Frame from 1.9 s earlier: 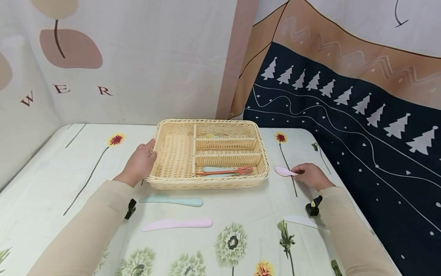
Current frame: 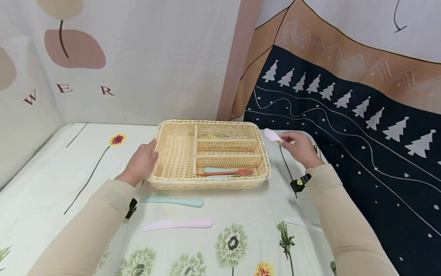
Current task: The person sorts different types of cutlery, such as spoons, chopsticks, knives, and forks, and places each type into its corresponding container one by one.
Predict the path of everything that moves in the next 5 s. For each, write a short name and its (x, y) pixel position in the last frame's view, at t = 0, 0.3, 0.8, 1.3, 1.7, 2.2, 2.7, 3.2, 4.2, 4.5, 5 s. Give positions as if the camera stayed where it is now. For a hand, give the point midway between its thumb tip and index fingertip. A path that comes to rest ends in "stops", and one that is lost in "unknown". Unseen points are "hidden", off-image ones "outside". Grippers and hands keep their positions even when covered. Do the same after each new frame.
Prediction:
pink plastic spoon: (281, 140) (274, 135) (260, 128) (245, 125) (236, 126) (228, 127) (223, 129) (223, 132) (222, 138) stops
right hand: (275, 141) (268, 135) (254, 129) (239, 126) (229, 126) (221, 128) (216, 129) (217, 133) (218, 134) (218, 130) (214, 130)

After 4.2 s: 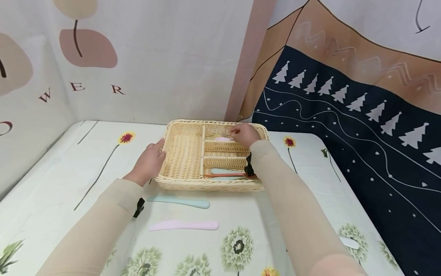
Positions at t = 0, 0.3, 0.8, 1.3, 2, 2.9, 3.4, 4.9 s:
right hand: (225, 135) (226, 131) (222, 131) (211, 140) (201, 167) (185, 207) (183, 221) (186, 221)

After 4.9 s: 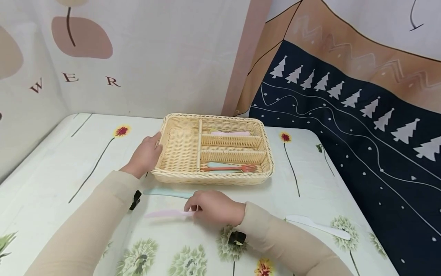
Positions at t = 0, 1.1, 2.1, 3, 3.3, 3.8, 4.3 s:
pink plastic knife: (178, 214) (169, 153) (172, 131) (172, 136) (172, 140) (170, 147) (170, 153)
right hand: (183, 214) (167, 160) (164, 136) (163, 138) (162, 144) (162, 149) (160, 152)

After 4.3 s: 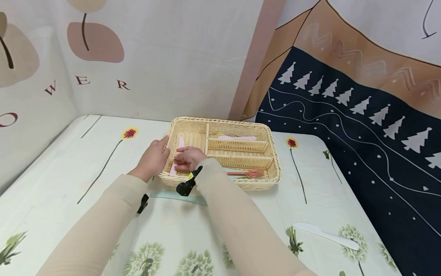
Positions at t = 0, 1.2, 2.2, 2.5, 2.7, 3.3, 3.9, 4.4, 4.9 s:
right hand: (168, 154) (167, 147) (167, 174) (168, 184) (171, 189) (175, 199) (175, 199) (178, 198) (179, 200)

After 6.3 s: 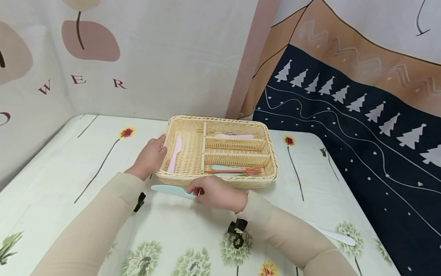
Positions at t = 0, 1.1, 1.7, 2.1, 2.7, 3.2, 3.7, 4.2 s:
light blue plastic knife: (183, 192) (178, 160) (177, 146) (176, 141) (177, 140) (177, 142) (177, 147) (177, 149)
right hand: (185, 198) (176, 167) (170, 150) (168, 143) (169, 141) (168, 143) (169, 147) (169, 148)

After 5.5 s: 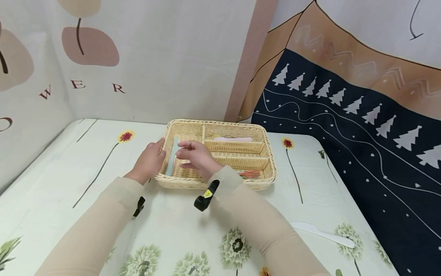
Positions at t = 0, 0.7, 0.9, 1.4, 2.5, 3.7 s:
right hand: (170, 149) (187, 166) (193, 174) (210, 191) (262, 204) (305, 218)

